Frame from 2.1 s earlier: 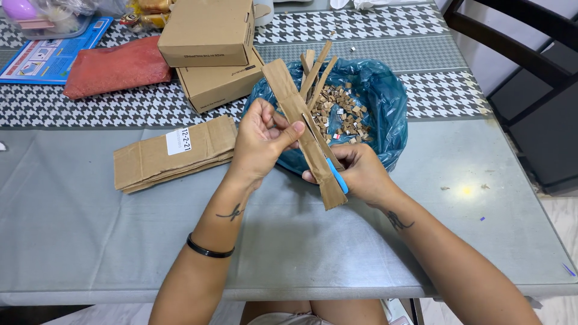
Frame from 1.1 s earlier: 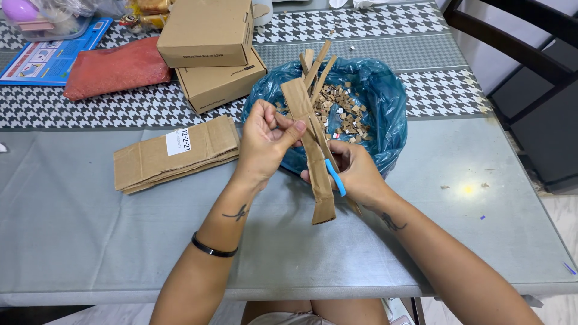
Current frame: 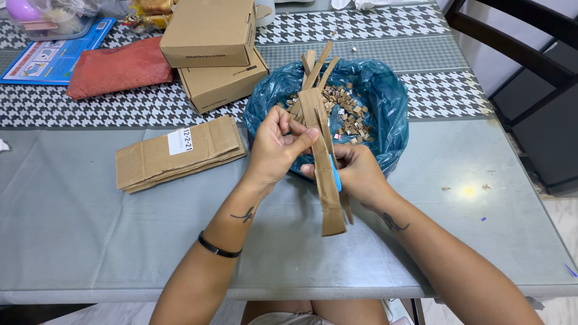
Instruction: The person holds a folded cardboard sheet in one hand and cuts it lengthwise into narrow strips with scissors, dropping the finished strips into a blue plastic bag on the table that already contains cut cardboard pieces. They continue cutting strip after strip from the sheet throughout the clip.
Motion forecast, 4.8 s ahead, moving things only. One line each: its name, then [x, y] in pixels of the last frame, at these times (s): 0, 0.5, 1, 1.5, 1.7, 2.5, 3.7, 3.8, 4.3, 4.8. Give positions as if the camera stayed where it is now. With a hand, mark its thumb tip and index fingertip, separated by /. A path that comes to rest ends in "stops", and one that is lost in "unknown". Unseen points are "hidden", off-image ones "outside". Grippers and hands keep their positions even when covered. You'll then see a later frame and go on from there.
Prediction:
blue-handled scissors: [331, 160] [329, 157] [328, 159] [329, 157] [327, 156] [365, 128] [342, 146] [339, 148] [352, 137] [343, 146]
long brown cardboard piece: [322, 162] [323, 176] [324, 180] [324, 184] [325, 186] [293, 191] [290, 115] [295, 111] [311, 87] [273, 62]
narrow cardboard strip: hidden [353, 203] [355, 200] [354, 204] [350, 204] [360, 181] [317, 82] stops
left hand: [312, 132]/[287, 129] [313, 129]/[286, 126] [310, 128]/[284, 126] [315, 134]/[286, 128] [313, 134]/[284, 128] [307, 140]/[311, 138] [304, 52]/[302, 34] [296, 48]/[293, 31] [301, 90]/[294, 72] [307, 129]/[298, 98]
right hand: [306, 172]/[309, 168] [306, 173]/[310, 165] [307, 172]/[311, 168] [306, 169]/[306, 160] [306, 170]/[305, 162] [339, 133]/[344, 143] [318, 158]/[320, 144] [316, 166]/[318, 152] [326, 155]/[330, 137] [324, 160]/[330, 160]

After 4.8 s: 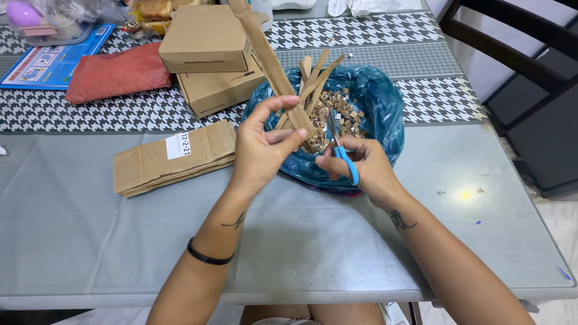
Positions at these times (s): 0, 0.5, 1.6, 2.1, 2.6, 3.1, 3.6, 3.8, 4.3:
blue-handled scissors: [340, 149] [325, 161] [322, 163] [326, 162] [325, 160] [326, 164] [323, 162] [326, 162] [327, 158]
long brown cardboard piece: [271, 68] [284, 75] [280, 80] [293, 95] [290, 90] [295, 105] [290, 100] [298, 110] [299, 111]
left hand: [303, 133]/[295, 102] [307, 138]/[297, 94] [302, 136]/[288, 89] [311, 145]/[300, 93] [309, 147]/[297, 96] [302, 136]/[291, 89] [301, 136]/[286, 87] [308, 141]/[294, 89] [308, 140]/[294, 95]
right hand: [320, 163]/[327, 163] [311, 181]/[314, 171] [305, 180]/[315, 181] [306, 177]/[308, 156] [307, 174]/[315, 173] [307, 181]/[312, 175] [304, 177]/[318, 182] [305, 176]/[314, 175] [306, 175]/[314, 174]

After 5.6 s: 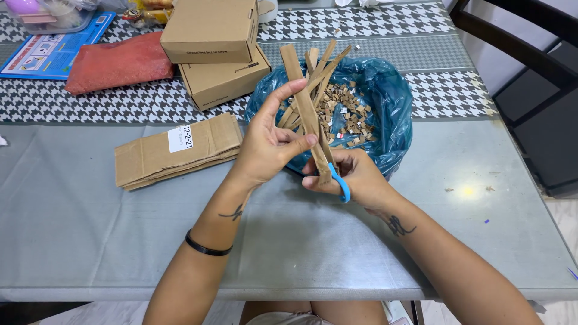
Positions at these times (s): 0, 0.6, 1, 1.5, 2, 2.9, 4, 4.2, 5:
blue-handled scissors: [330, 165] [327, 164] [330, 162] [327, 162] [329, 159] [328, 157] [333, 154] stops
long brown cardboard piece: [306, 113] [305, 122] [311, 122] [310, 129] [315, 135] [320, 155] [322, 180] [321, 180] [328, 190]
left hand: [315, 138]/[302, 83] [315, 142]/[303, 86] [317, 144]/[307, 90] [302, 120]/[276, 108] [310, 125]/[282, 117] [306, 123]/[278, 118] [319, 136]/[296, 129] [315, 134]/[294, 127] [319, 140]/[304, 134]
right hand: [307, 186]/[309, 175] [303, 178]/[317, 177] [306, 174]/[320, 177] [303, 176]/[317, 175] [305, 170]/[315, 173] [304, 170]/[320, 178] [310, 165]/[309, 157] [310, 164]/[310, 163] [313, 163]/[312, 165]

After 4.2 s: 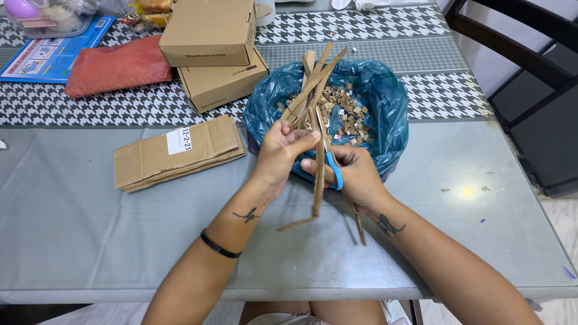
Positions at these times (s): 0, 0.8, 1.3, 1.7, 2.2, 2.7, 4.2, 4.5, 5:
blue-handled scissors: [328, 153] [331, 153] [394, 120] [467, 86] [411, 102] [388, 126] [405, 95] [382, 107] [388, 102]
long brown cardboard piece: [319, 181] [326, 190] [314, 179] [333, 153] [309, 94] [300, 84] [286, 83] [300, 117] [300, 101]
narrow cardboard strip: [354, 206] [354, 200] [375, 160] hidden hidden hidden hidden hidden hidden
left hand: [313, 135]/[292, 129] [317, 140]/[302, 135] [345, 150]/[345, 140] [348, 157]/[357, 135] [318, 85]/[315, 78] [293, 116]/[297, 104] [278, 82]/[287, 68] [279, 132]/[297, 112] [330, 155]/[328, 145]
right hand: [307, 164]/[309, 164] [311, 164]/[310, 165] [384, 104]/[382, 118] [446, 69]/[457, 69] [387, 110]/[419, 123] [375, 142]/[401, 138] [383, 110]/[392, 100] [365, 116]/[372, 110] [369, 107]/[377, 102]

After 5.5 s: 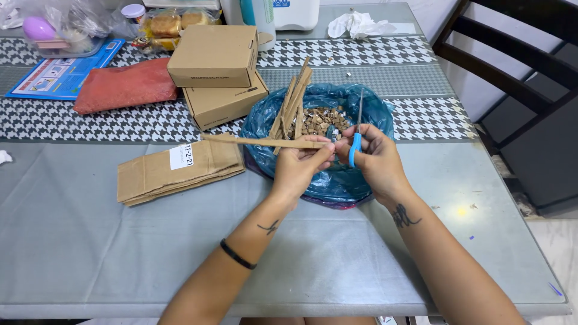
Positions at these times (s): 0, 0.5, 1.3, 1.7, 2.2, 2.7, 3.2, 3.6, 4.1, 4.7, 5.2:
blue-handled scissors: [357, 134] [340, 163] [328, 170] [330, 171] [331, 173] [330, 170] stops
long brown cardboard piece: [269, 142] [251, 158] [249, 158] [251, 155] [254, 156] [254, 158] [258, 162] [255, 158] [256, 156] [260, 156] [261, 153]
left hand: [330, 148]/[330, 142] [307, 140]/[303, 136] [311, 149]/[309, 145] [309, 147]/[308, 143] [313, 150]/[315, 146] [311, 148]/[311, 144] [313, 148]/[317, 140] [306, 143]/[301, 135] [311, 145]/[303, 136] [313, 145]/[308, 142] [307, 142]/[303, 138]
right hand: [339, 148]/[344, 136] [324, 179]/[326, 164] [311, 182]/[317, 188] [310, 183]/[317, 190] [311, 184]/[318, 189] [311, 182]/[320, 189] [312, 178]/[320, 183] [311, 179]/[319, 187] [310, 180]/[317, 184] [311, 181]/[319, 186] [308, 180]/[321, 188]

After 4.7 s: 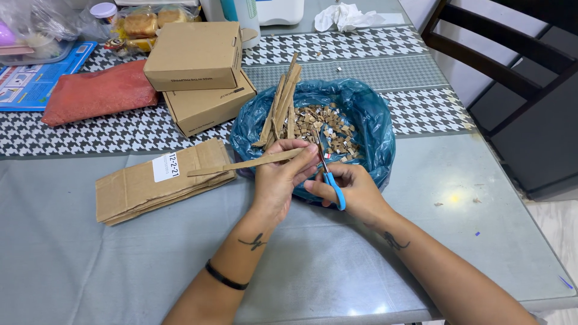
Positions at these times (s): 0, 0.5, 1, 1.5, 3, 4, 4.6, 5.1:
long brown cardboard piece: [254, 162] [254, 159] [257, 160] [259, 160] [265, 157] [272, 154] stops

